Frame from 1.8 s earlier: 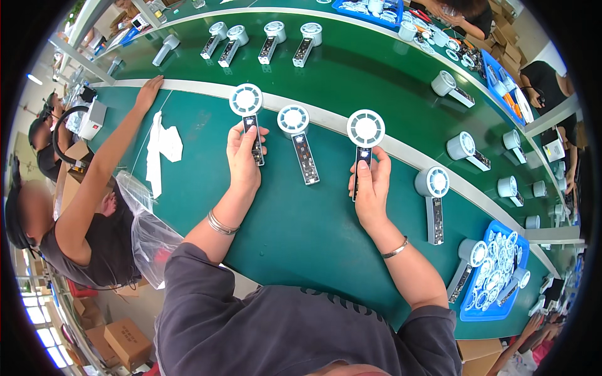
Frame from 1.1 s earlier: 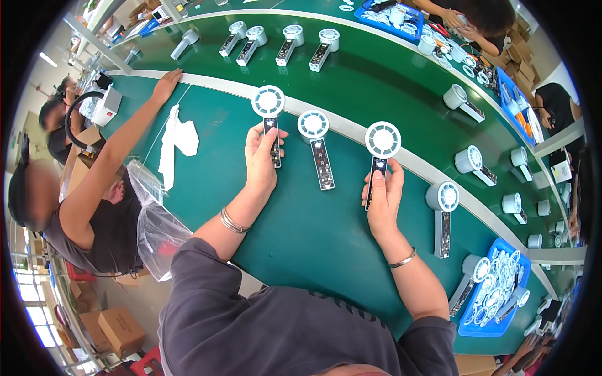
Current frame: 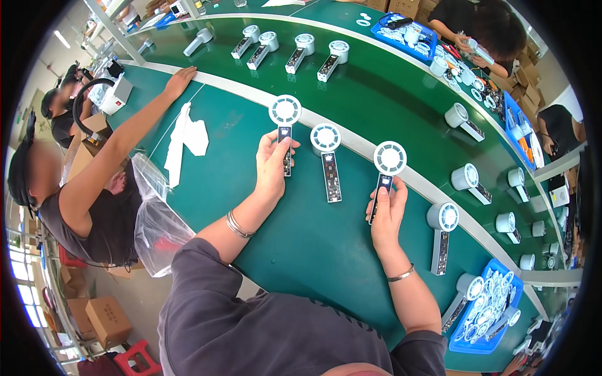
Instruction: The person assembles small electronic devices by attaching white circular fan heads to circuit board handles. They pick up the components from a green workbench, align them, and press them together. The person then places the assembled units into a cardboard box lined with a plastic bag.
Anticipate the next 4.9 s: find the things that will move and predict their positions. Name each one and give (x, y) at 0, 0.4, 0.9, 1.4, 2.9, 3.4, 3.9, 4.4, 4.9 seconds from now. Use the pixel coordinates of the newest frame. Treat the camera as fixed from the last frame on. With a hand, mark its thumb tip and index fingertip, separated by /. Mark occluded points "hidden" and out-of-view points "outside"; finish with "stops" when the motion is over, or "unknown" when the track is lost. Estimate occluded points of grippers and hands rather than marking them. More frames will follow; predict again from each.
white handheld fan with exposed circuit board: (284, 131) (283, 131) (283, 134) (282, 129) (231, 121) stops
white handheld fan with exposed circuit board: (328, 158) (328, 158) (328, 158) (328, 158) (324, 153) (248, 114) (246, 119) stops
white handheld fan with exposed circuit board: (385, 178) (383, 179) (384, 182) (381, 176) (354, 158) (327, 146) (309, 142) (309, 143) (294, 131)
white handheld fan with exposed circuit board: (462, 120) (462, 120) (462, 120) (462, 120) (462, 120) (462, 120) (462, 120) (442, 102) (447, 93)
left hand: (288, 137)/(286, 133) (286, 140)/(286, 135) (288, 141)/(286, 136) (279, 137)/(281, 137) (336, 152)/(320, 121) (256, 110)/(240, 82) (220, 112)/(206, 88) (311, 154)/(297, 112) (297, 136)/(289, 94)
right hand: (382, 188)/(389, 176) (382, 189)/(388, 178) (382, 192)/(389, 180) (377, 189)/(384, 178) (344, 169)/(359, 170) (317, 156)/(332, 155) (404, 114)/(411, 111) (446, 114)/(452, 100) (443, 112)/(452, 112)

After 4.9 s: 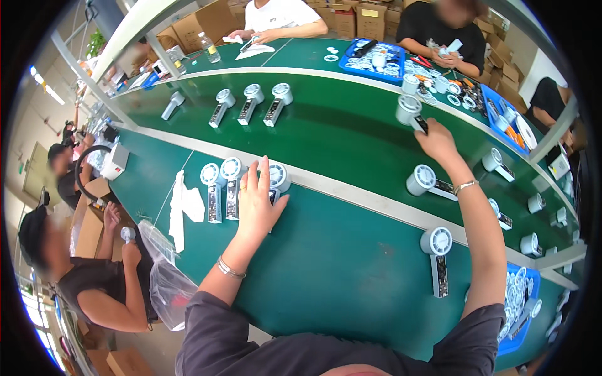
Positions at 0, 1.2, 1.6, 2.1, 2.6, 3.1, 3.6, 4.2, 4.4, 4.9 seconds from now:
white handheld fan with exposed circuit board: (414, 117) (350, 203) (358, 207) (362, 206) (353, 208) (341, 201) (350, 206) stops
white handheld fan with exposed circuit board: (430, 183) (409, 186) (391, 214) stops
left hand: (280, 193)/(264, 157) (339, 198)/(350, 203) (348, 205)/(355, 208) (351, 208)/(356, 211) (351, 209)/(355, 212) (334, 199)/(342, 204) (340, 206)/(348, 204) stops
right hand: (418, 133)/(427, 129) (390, 202)/(397, 192) (388, 219)/(387, 210) (387, 222)/(389, 210) (387, 222)/(390, 211) (385, 225)/(391, 210) stops

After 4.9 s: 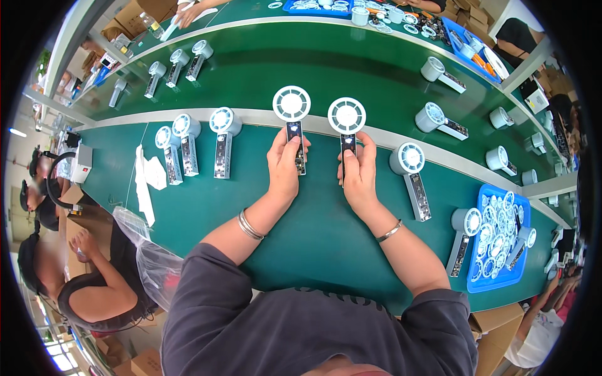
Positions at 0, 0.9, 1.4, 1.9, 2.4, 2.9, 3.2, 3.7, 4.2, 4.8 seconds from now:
white handheld fan with exposed circuit board: (294, 126) (295, 126) (295, 126) (294, 125) (293, 126) (195, 136) (198, 133) (202, 144) stops
white handheld fan with exposed circuit board: (348, 137) (348, 137) (350, 137) (351, 137) (349, 136) (292, 133) (279, 130) (276, 136) stops
white handheld fan with exposed circuit board: (412, 176) (412, 176) (412, 176) (412, 176) (412, 176) (412, 176) (412, 176) (412, 176) (413, 179) (348, 170)
white handheld fan with exposed circuit board: (439, 121) (439, 121) (439, 121) (439, 121) (439, 121) (439, 121) (439, 121) (439, 121) (439, 121) (419, 116)
white handheld fan with exposed circuit board: (440, 73) (440, 73) (440, 73) (440, 73) (440, 73) (440, 73) (440, 73) (414, 58) (412, 60) (421, 63)
left hand: (296, 137)/(302, 131) (299, 139)/(303, 129) (297, 138)/(302, 131) (296, 136)/(303, 134) (302, 137)/(302, 130) (207, 144)/(199, 141) (206, 141)/(203, 141) (209, 149)/(197, 137) (417, 186)/(414, 141) (341, 189)/(324, 132)
right hand: (347, 153)/(353, 135) (347, 152)/(354, 134) (349, 152)/(355, 134) (349, 152)/(355, 135) (347, 150)/(357, 135) (288, 149)/(300, 143) (275, 143)/(292, 139) (405, 62)/(413, 60) (417, 72)/(415, 61) (394, 133)/(397, 126)

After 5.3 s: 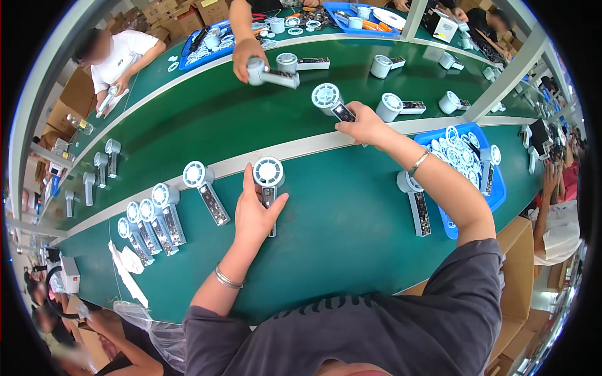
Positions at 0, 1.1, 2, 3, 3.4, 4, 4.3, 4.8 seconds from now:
white handheld fan with exposed circuit board: (339, 109) (386, 106) hidden (464, 156) (464, 156) (455, 106) (321, 51) (295, 41)
white handheld fan with exposed circuit board: (299, 63) (299, 63) (299, 63) (283, 89) (356, 149) stops
white handheld fan with exposed circuit board: (269, 75) (212, 150) (326, 208) (332, 206) stops
left hand: (282, 196)/(248, 165) (224, 163)/(229, 159) (327, 233)/(338, 224) (283, 225)/(269, 191) (281, 222)/(270, 192) (284, 221)/(271, 191) (285, 224)/(271, 193) (290, 227)/(276, 195)
right hand: (339, 127)/(346, 118) (384, 124)/(388, 125) (418, 126)/(425, 113) (301, 104)/(305, 103) (394, 164)/(410, 159) (448, 126)/(456, 129) (325, 64)/(328, 66) (298, 48)/(307, 48)

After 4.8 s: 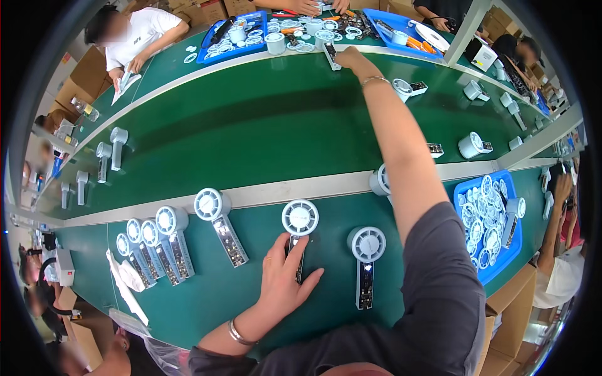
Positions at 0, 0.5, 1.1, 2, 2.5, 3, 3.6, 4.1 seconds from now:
white handheld fan with exposed circuit board: (297, 238) (300, 231) (268, 215) (263, 221) (269, 222) (264, 226) stops
white handheld fan with exposed circuit board: (328, 49) (325, 69) hidden hidden hidden hidden hidden hidden
white handheld fan with exposed circuit board: (366, 263) (366, 263) (333, 223) (317, 212) (314, 215) stops
left hand: (313, 272)/(300, 239) (306, 250)/(292, 239) (277, 229)/(271, 217) (268, 235)/(267, 221) (273, 237)/(270, 222) stops
right hand: (330, 56)/(339, 57) (370, 258)/(401, 243) (328, 221)/(328, 216) (325, 222)/(320, 206) (319, 227)/(319, 207) stops

